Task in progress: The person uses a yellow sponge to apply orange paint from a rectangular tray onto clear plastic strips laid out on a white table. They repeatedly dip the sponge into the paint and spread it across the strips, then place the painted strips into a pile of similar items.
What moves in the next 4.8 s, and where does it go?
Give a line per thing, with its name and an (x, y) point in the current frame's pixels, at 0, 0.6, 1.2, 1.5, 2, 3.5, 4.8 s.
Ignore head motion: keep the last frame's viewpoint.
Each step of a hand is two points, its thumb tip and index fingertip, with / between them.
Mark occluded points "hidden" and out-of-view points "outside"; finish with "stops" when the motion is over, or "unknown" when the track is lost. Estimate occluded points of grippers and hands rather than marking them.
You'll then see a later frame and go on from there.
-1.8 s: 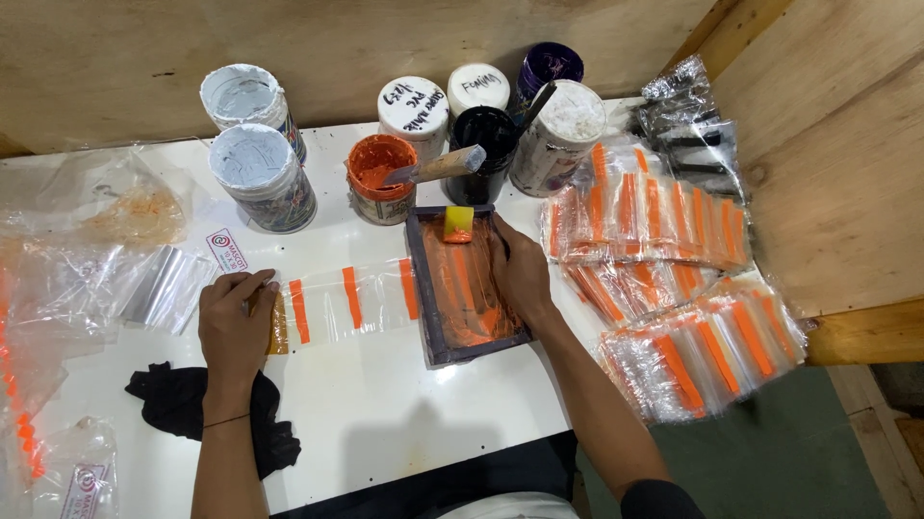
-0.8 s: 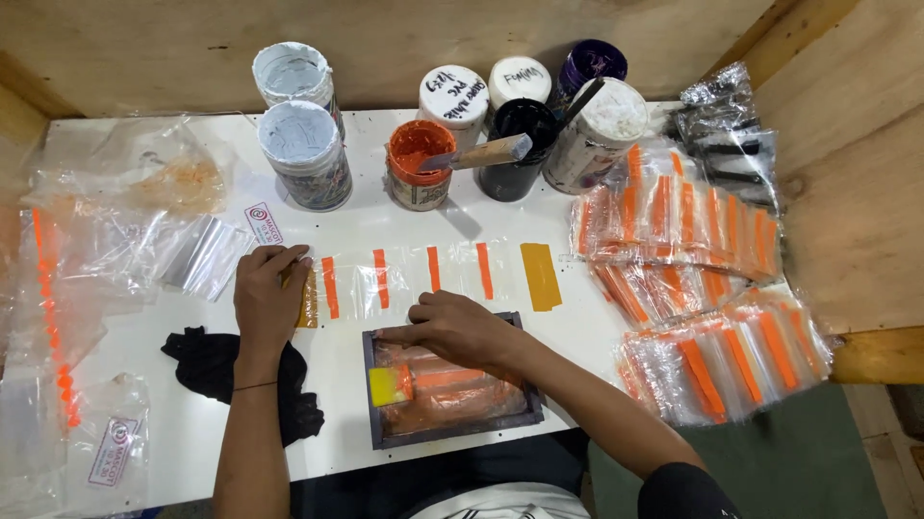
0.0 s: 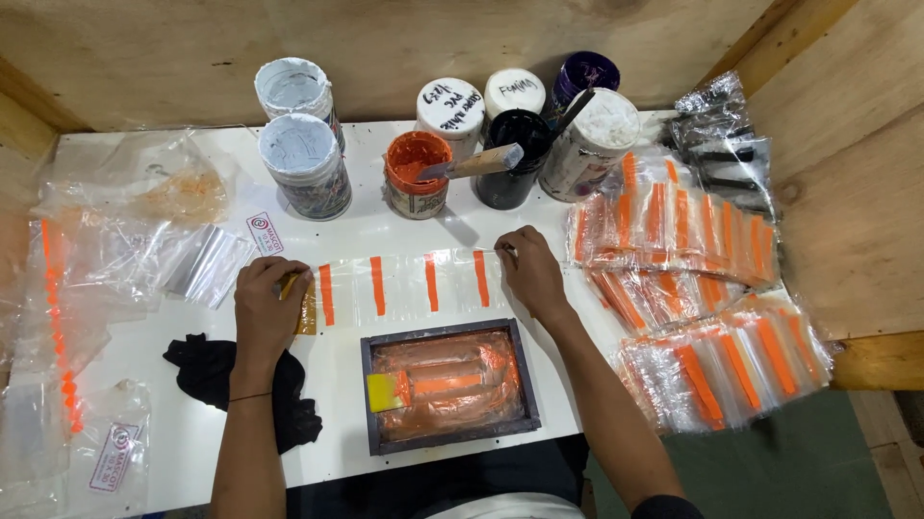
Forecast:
clear plastic strip with four orange stripes: (406, 284) (403, 275) (404, 265) (436, 261) (617, 290) (820, 370) (783, 364)
left hand: (305, 272)/(305, 266) (300, 269)/(299, 257) (305, 269)/(304, 248) (322, 276)/(324, 256) (471, 309)/(470, 281) (679, 393)/(682, 359) (682, 397)/(680, 363)
right hand: (502, 250)/(498, 248) (505, 247)/(499, 225) (502, 243)/(500, 232) (530, 231)/(529, 218) (692, 257)/(694, 245) (910, 326)/(892, 314) (808, 329)/(806, 324)

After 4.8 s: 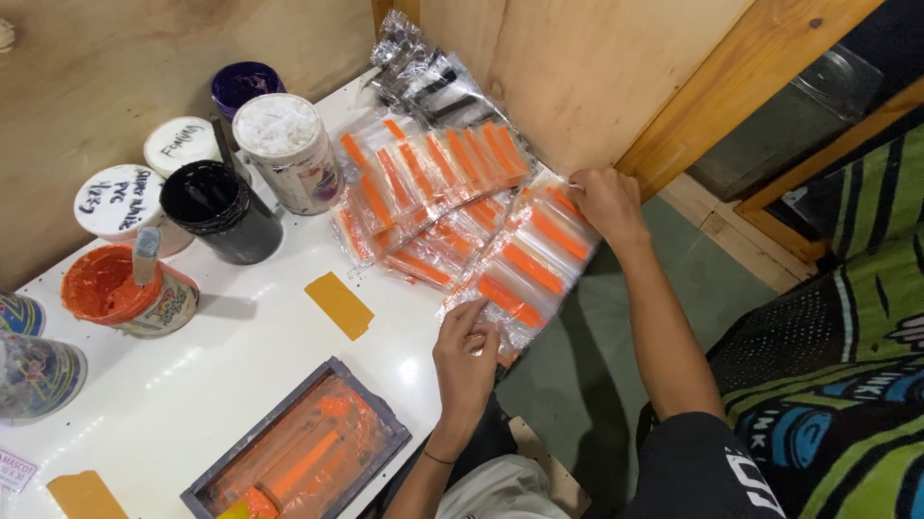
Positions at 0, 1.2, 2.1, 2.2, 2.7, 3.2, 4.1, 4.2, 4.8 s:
clear plastic strip with four orange stripes: (543, 252) (507, 272) stops
clear plastic strip: outside outside outside outside outside outside (9, 501) (16, 499) (59, 483)
left hand: (498, 327)/(483, 300) (22, 478)/(23, 463) outside outside outside outside outside outside outside
right hand: (572, 194)/(570, 190) (101, 433)/(94, 430) outside outside outside outside (79, 464)/(43, 400) (90, 456)/(60, 392) (129, 438)/(85, 383)

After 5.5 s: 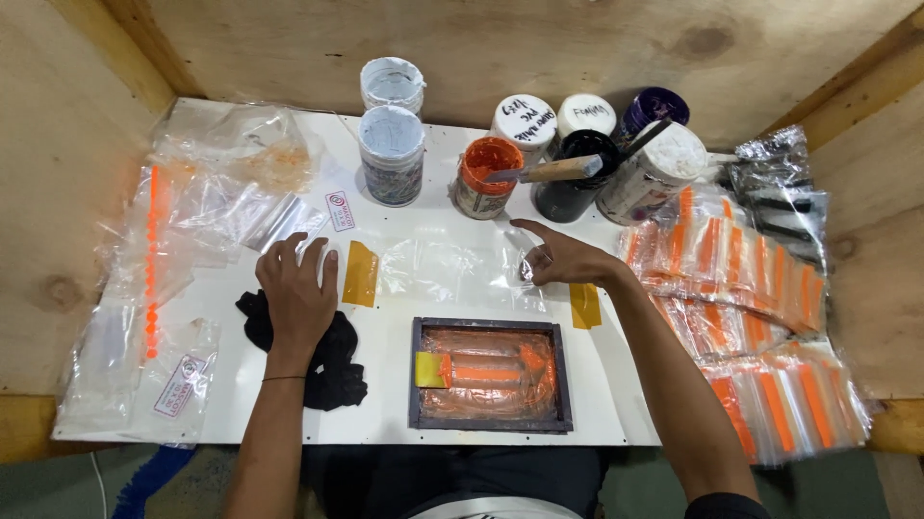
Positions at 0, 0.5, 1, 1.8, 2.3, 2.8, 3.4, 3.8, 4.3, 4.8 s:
dark rectangular screen frame with orange paint: (489, 375) (489, 375) (489, 375) (489, 375) (489, 375) (489, 375) (487, 374) (487, 375) (446, 333) (406, 280)
yellow sponge squeegee: (430, 369) (430, 369) (430, 369) (430, 369) (430, 369) (430, 369) (428, 367) (428, 368) (411, 279) (402, 223)
clear plastic strip: (440, 270) (473, 273) (482, 272) (480, 270) (474, 273) (473, 274) (469, 265) (467, 266) (509, 281) (509, 281)
left hand: (332, 251)/(324, 244) (383, 290)/(386, 279) (383, 295)/(385, 276) (380, 299)/(384, 276) (379, 299)/(382, 276) (377, 300)/(379, 277) (372, 289)/(376, 274) (371, 289)/(375, 273) (339, 258)/(342, 241) (356, 268)/(353, 244)
right hand: (537, 283)/(513, 225) (563, 280)/(562, 235) (561, 302)/(562, 267) (565, 302)/(568, 265) (565, 302)/(567, 264) (566, 298)/(566, 263) (473, 330)/(468, 317) (473, 331)/(468, 318) (472, 287)/(475, 275) (441, 260)/(454, 256)

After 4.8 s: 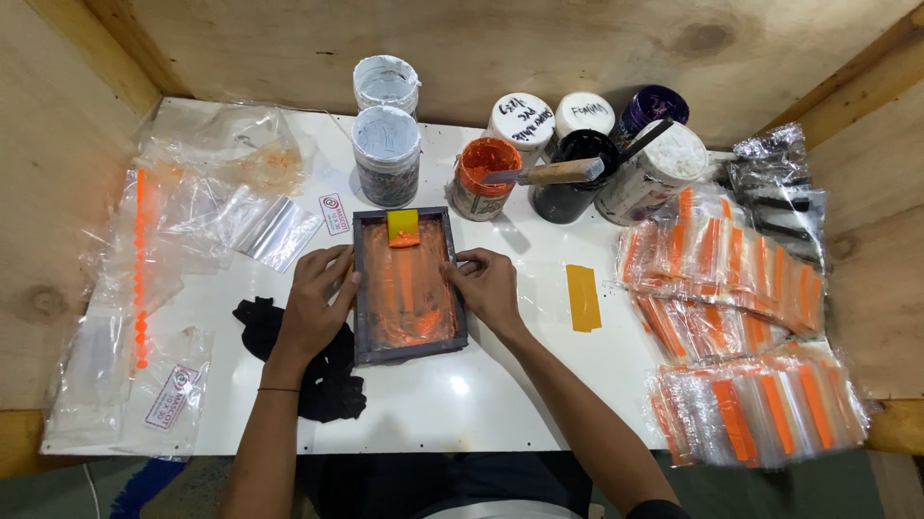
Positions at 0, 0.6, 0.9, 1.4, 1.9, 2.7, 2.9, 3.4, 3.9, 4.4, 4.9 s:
yellow sponge squeegee: (403, 226) (402, 227) (401, 228) (401, 228) (401, 228) (395, 232) (397, 246) (396, 268) (397, 309) (402, 290) (396, 242)
left hand: (356, 273)/(353, 248) (352, 270)/(353, 245) (352, 270)/(352, 245) (318, 274)/(324, 253) (356, 280)/(357, 261) stops
right hand: (442, 264)/(456, 258) (437, 269)/(450, 263) (434, 272)/(451, 262) (432, 276)/(452, 257) (442, 251)/(447, 233) (402, 240)/(396, 226) (404, 255)/(397, 244) (410, 289)/(397, 273) (406, 324)/(397, 313) (409, 299)/(402, 293) (400, 248)/(391, 239)

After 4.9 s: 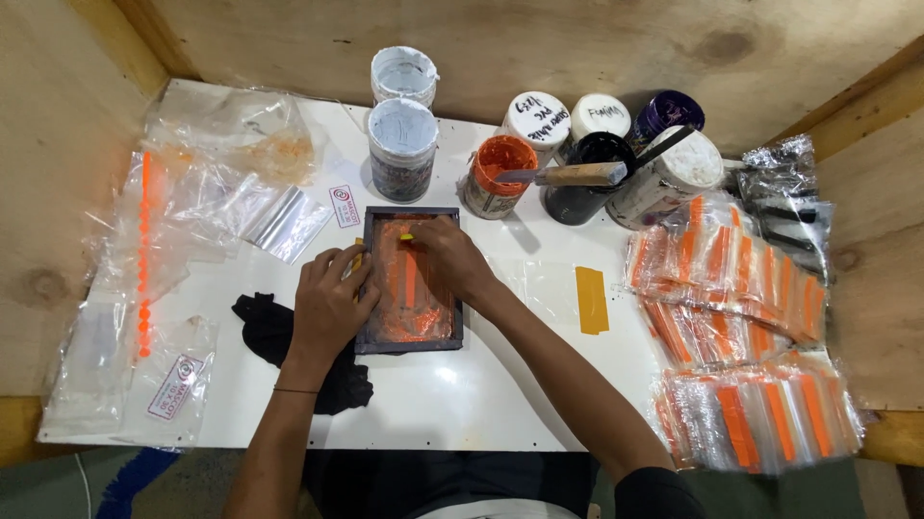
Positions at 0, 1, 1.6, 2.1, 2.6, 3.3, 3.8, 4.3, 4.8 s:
yellow sponge squeegee: (407, 238) (416, 268) (413, 223) (414, 222) (414, 222) (414, 222) (411, 219) (408, 217) (422, 218)
clear plastic strip: (527, 290) (527, 290) (527, 290) (508, 290) (497, 281) (481, 282) (478, 283) (474, 284) (485, 286)
right hand: (412, 244)/(402, 235) (420, 265)/(406, 278) (431, 223)/(427, 211) (505, 275)/(499, 263) (501, 289)/(496, 271) (501, 289)/(495, 272) (501, 288)/(495, 271) (502, 288)/(496, 271) (496, 284)/(493, 258)

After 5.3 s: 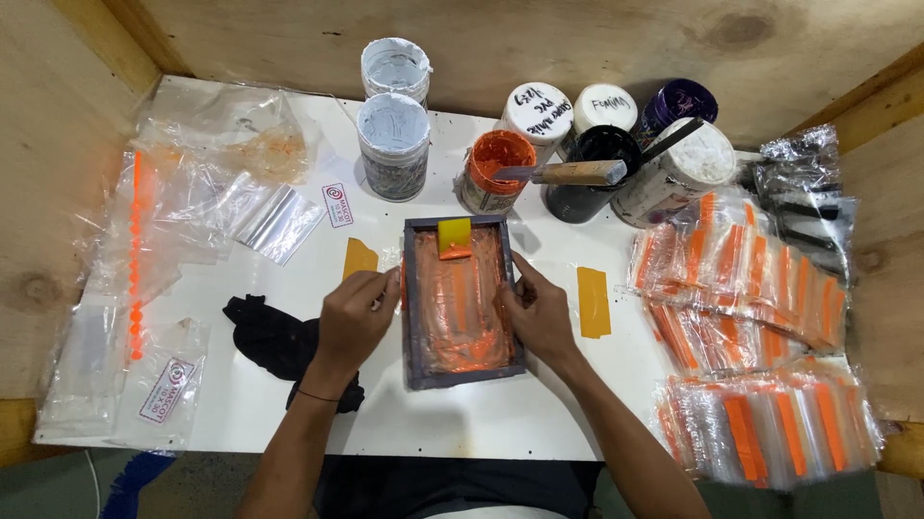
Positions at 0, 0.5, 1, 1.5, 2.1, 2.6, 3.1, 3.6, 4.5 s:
yellow sponge squeegee: (455, 236) (471, 237) (462, 233) (454, 230) (451, 232) (453, 233) (453, 233) (447, 233) (450, 264)
clear plastic strip: (394, 267) (411, 283) (400, 283) (396, 283) stops
left hand: (399, 276)/(399, 271) (386, 285)/(385, 275) (385, 286)/(384, 276) (384, 287)/(383, 276) (384, 289)/(382, 276) (390, 283)/(391, 279) (458, 365)/(474, 352) (451, 368)/(474, 358) (457, 367)/(471, 359)
right hand: (506, 287)/(514, 253) (521, 285)/(526, 254) (507, 281)/(515, 252) (497, 279)/(507, 253) (493, 282)/(504, 258) (504, 273)/(515, 254) (505, 274)/(505, 256) (461, 236)/(457, 225) (458, 277)/(452, 266)

